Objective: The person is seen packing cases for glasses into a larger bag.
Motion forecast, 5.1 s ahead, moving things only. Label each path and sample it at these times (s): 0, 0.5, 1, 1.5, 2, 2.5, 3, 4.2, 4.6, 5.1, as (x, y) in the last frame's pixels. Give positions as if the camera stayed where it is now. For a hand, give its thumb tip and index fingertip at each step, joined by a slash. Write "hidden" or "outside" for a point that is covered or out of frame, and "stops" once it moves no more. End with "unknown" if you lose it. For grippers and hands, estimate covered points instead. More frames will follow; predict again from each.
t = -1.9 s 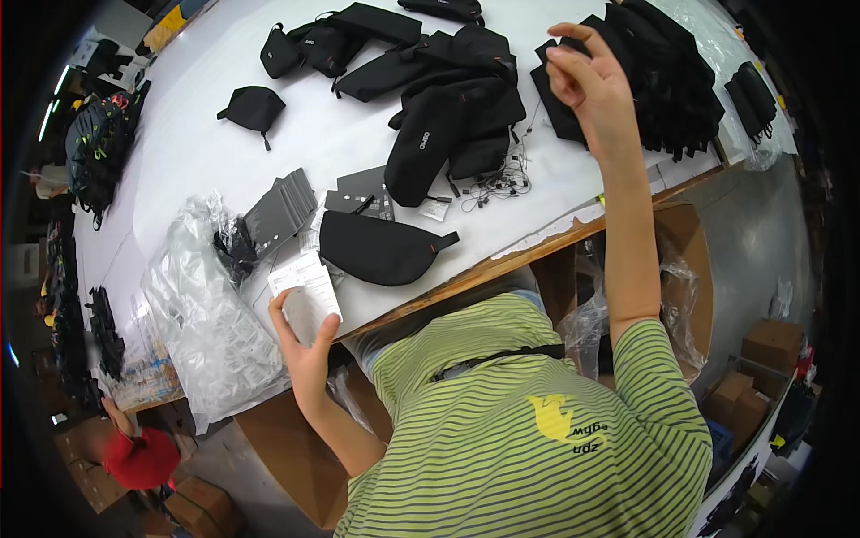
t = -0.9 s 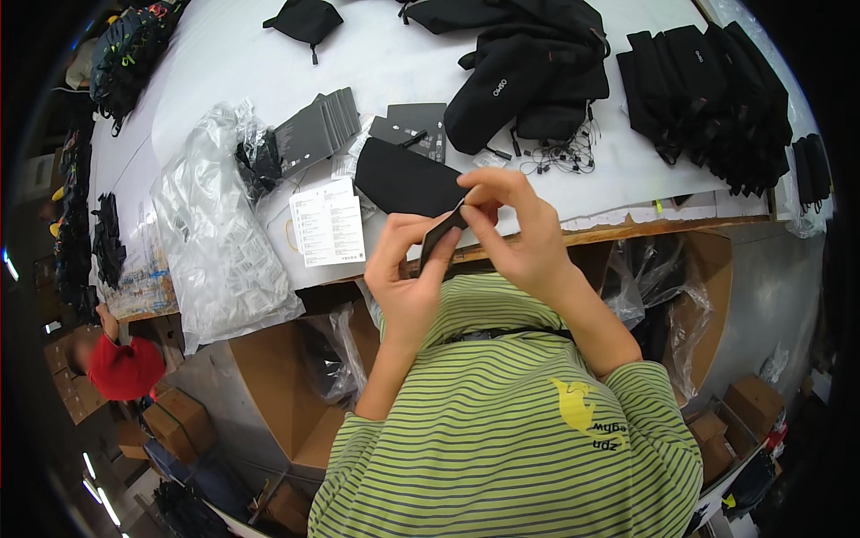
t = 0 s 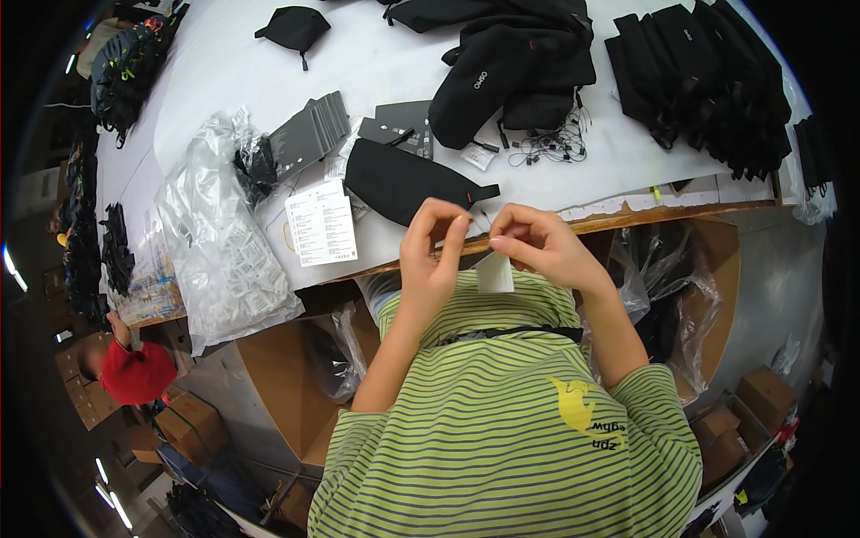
black zippered pouch: (404, 182) (425, 201) (388, 230) (390, 238) (390, 238) (390, 238) (390, 238) (460, 285) (460, 299) (430, 288)
gray and white hang tag cards: (494, 272) (503, 250) (460, 291) (450, 299) (455, 279) (458, 275) (458, 276) (553, 318) (558, 321) (552, 332)
left hand: (462, 222)/(461, 224) (476, 255)/(483, 240) (410, 301)/(406, 295) (383, 304)/(377, 297) (450, 294)/(448, 296) (457, 297)/(442, 288) (470, 306)/(456, 294) (445, 287)/(450, 270) (437, 298)/(453, 287) (409, 306)/(396, 294)
right hand: (492, 248)/(499, 251) (512, 228)/(514, 225) (440, 299)/(431, 289) (477, 272)/(479, 258) (469, 278)/(474, 272) (459, 290)/(468, 287) (476, 297)/(486, 296) (506, 275)/(513, 265) (505, 288)/(511, 276) (560, 326)/(557, 309)

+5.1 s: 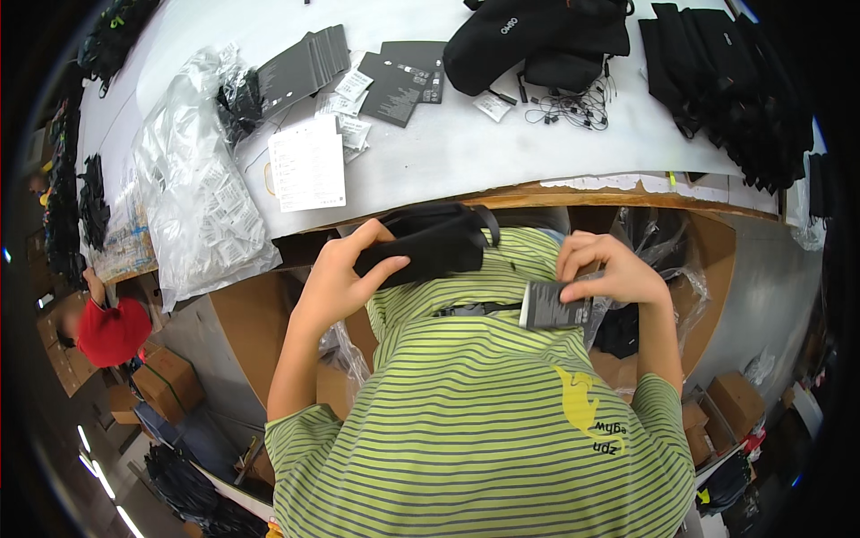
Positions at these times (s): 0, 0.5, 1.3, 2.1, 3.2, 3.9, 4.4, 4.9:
black zippered pouch: (427, 245) (440, 263) (450, 256) (487, 244) (415, 153) (473, 207) (472, 204) (401, 175)
gray and white hang tag cards: (554, 305) (602, 139) (503, 127) hidden hidden hidden hidden hidden
left hand: (399, 263)/(386, 249) (425, 294)/(417, 278) (440, 292)/(434, 273) (467, 258)/(470, 241) (369, 179)/(353, 132) (469, 223)/(468, 184) (479, 223)/(480, 193) (373, 166)/(392, 152)
right hand: (563, 300)/(561, 282) (619, 159)/(602, 155) (517, 114)/(498, 136) (499, 271)/(516, 249) (489, 212)/(493, 192) (522, 152)/(516, 108) (528, 181)/(535, 162) (497, 266)/(480, 243)

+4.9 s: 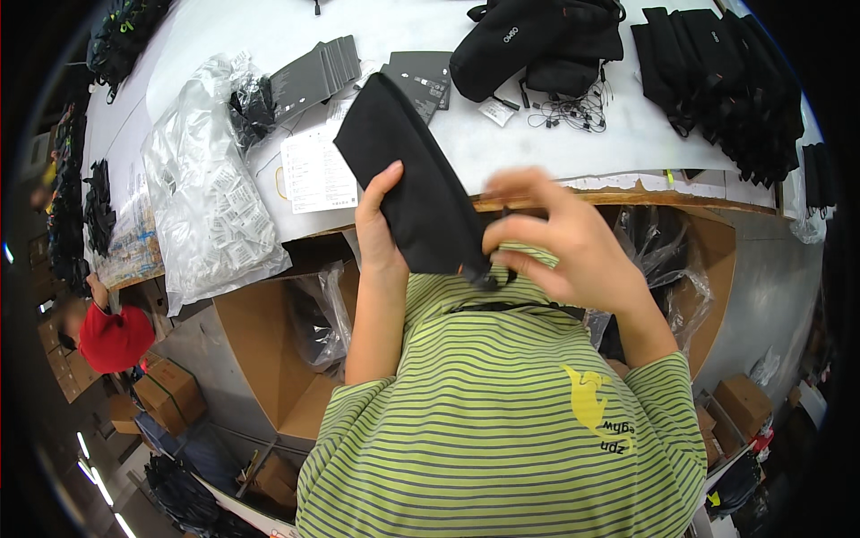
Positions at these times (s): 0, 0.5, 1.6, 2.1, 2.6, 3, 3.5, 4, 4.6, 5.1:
black zippered pouch: (414, 178) (467, 196) (658, 62) stops
gray and white hang tag cards: hidden hidden (314, 169) (306, 199) (314, 199) (344, 197) (431, 185) (439, 193) (442, 185) (440, 184)
left hand: (390, 165)/(408, 153) (408, 199)/(365, 148) (303, 174)/(268, 172) (288, 198)/(271, 184) (289, 200)/(278, 186) (326, 197)/(298, 168) (462, 187)/(442, 156) (459, 174)/(457, 160) (461, 175)/(458, 152) (458, 175)/(453, 149)
right hand: (510, 258)/(495, 234) (527, 224)/(515, 166) (714, 89)/(717, 79) (614, 99)/(618, 94) outside (595, 20)/outside (469, 166)/(458, 109) (477, 171)/(477, 88) (482, 166)/(466, 110) (474, 164)/(462, 117)

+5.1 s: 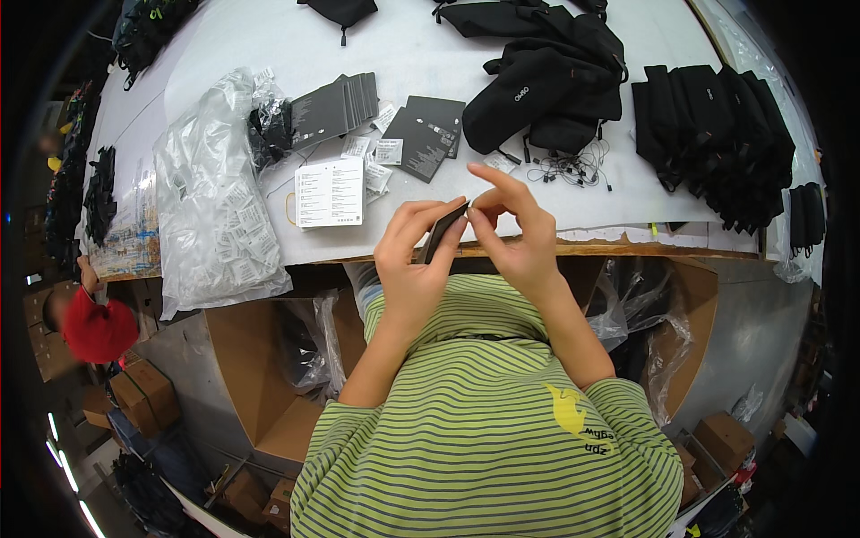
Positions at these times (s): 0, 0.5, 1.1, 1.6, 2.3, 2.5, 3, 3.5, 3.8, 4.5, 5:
black zippered pouch: (515, 100) (515, 100) (487, 94) (503, 149) (474, 177) stops
gray and white hang tag cards: (443, 231) (451, 271) (550, 230) (551, 203) (487, 273) (476, 270) (462, 272) (460, 270) (488, 265) stops
left hand: (460, 224)/(458, 200) (454, 234)/(460, 230) (568, 79)/(569, 58) (509, 214)/(503, 204) (428, 196)/(435, 198) (437, 206)/(442, 208) (452, 220)/(454, 216) (451, 223)/(452, 220) (466, 241)/(463, 238) stops
right hand: (475, 215)/(470, 173) (476, 243)/(480, 235) (571, 230)/(566, 232) (545, 218)/(543, 212) (551, 223)/(552, 207) (533, 218)/(532, 207) (474, 254)/(477, 249) (470, 263)/(472, 258) (485, 241)/(483, 240) (486, 242)/(483, 241) (487, 248)/(487, 248)

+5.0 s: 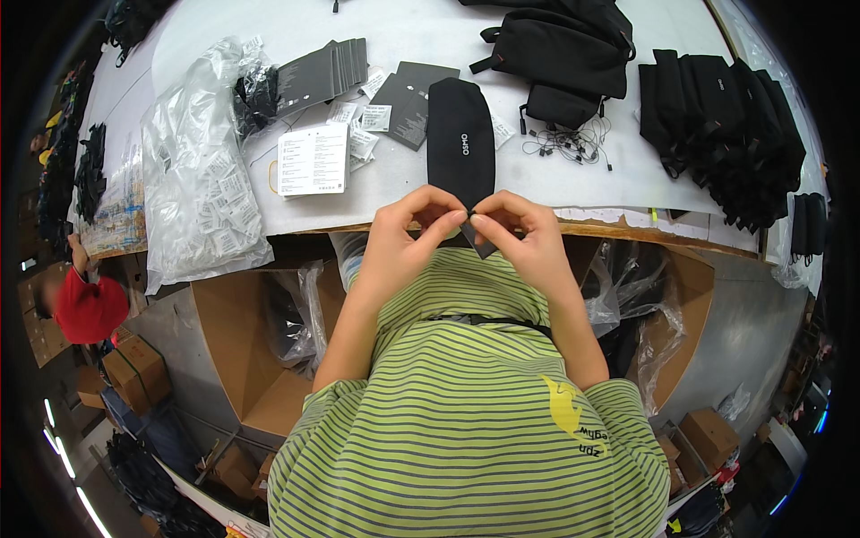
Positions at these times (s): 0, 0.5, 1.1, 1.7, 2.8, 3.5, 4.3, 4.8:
black zippered pouch: (461, 144) (461, 144) (491, 132) (488, 185) (421, 246) (444, 256) (489, 266) (491, 250)
gray and white hang tag cards: (478, 241) (484, 245) (480, 248) (516, 256) (511, 276) (618, 179) hidden hidden
left hand: (457, 216)/(455, 212) (456, 231)/(463, 220) (464, 196)/(471, 177) (465, 189)/(479, 175) (404, 272)/(393, 258) (412, 278)/(405, 259) (463, 279)/(467, 260) (484, 109)/(471, 94)
right hand: (474, 220)/(474, 220) (481, 207)/(477, 214) (514, 171)/(521, 155) (528, 203)/(523, 187) (517, 266)/(510, 264) (616, 177)/(604, 179) (492, 270)/(501, 254) (529, 284)/(536, 267)

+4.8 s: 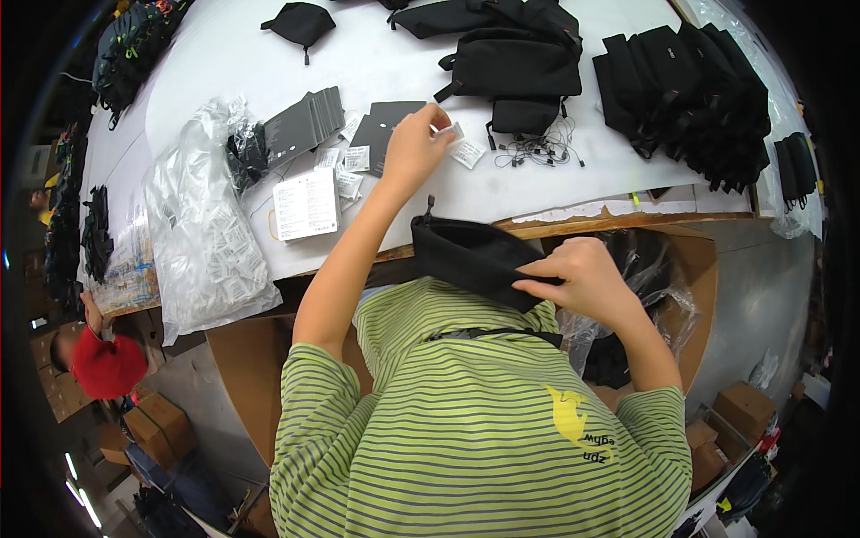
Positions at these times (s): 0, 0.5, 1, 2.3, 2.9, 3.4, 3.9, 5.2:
black zippered pouch: (477, 260) (429, 178) (426, 210) (444, 224) (387, 207) (377, 208) (409, 222) (383, 201)
left hand: (457, 134)/(443, 121) (408, 195)/(384, 157) (431, 207)/(430, 190) (446, 207)/(456, 201) (369, 181)/(393, 187) (364, 189)/(385, 181) (425, 248)/(428, 214) (395, 208)/(399, 187)
right hand: (523, 288)/(528, 272) (491, 232)/(493, 212) (492, 194)/(473, 186) (476, 190)/(487, 180) (434, 279)/(432, 259) (436, 269)/(421, 250) (446, 251)/(439, 224) (458, 262)/(449, 222)

